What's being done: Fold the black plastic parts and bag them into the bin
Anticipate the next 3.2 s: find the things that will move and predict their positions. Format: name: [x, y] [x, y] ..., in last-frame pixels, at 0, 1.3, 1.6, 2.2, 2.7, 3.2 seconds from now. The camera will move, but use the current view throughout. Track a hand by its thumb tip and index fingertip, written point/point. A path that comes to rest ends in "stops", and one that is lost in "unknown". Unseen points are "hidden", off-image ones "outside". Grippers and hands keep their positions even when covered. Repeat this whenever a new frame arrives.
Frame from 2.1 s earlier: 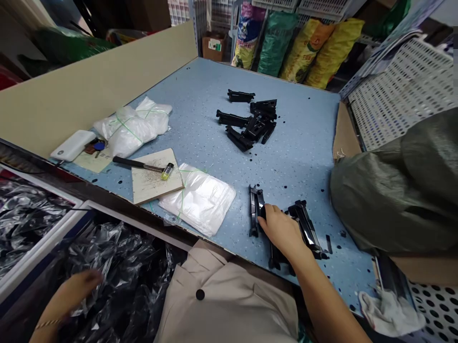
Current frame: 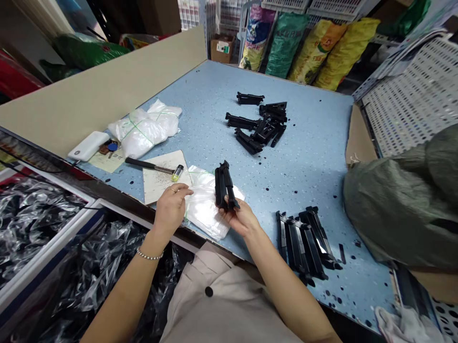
bunch of black plastic parts: [286, 239] [285, 242] [273, 237] [243, 203] [225, 193] [221, 215]
right hand: [221, 197]/[224, 199] [293, 251]/[296, 248] [283, 249]/[281, 239] [243, 212]/[237, 212] [224, 200]/[222, 202] [223, 220]/[223, 223]

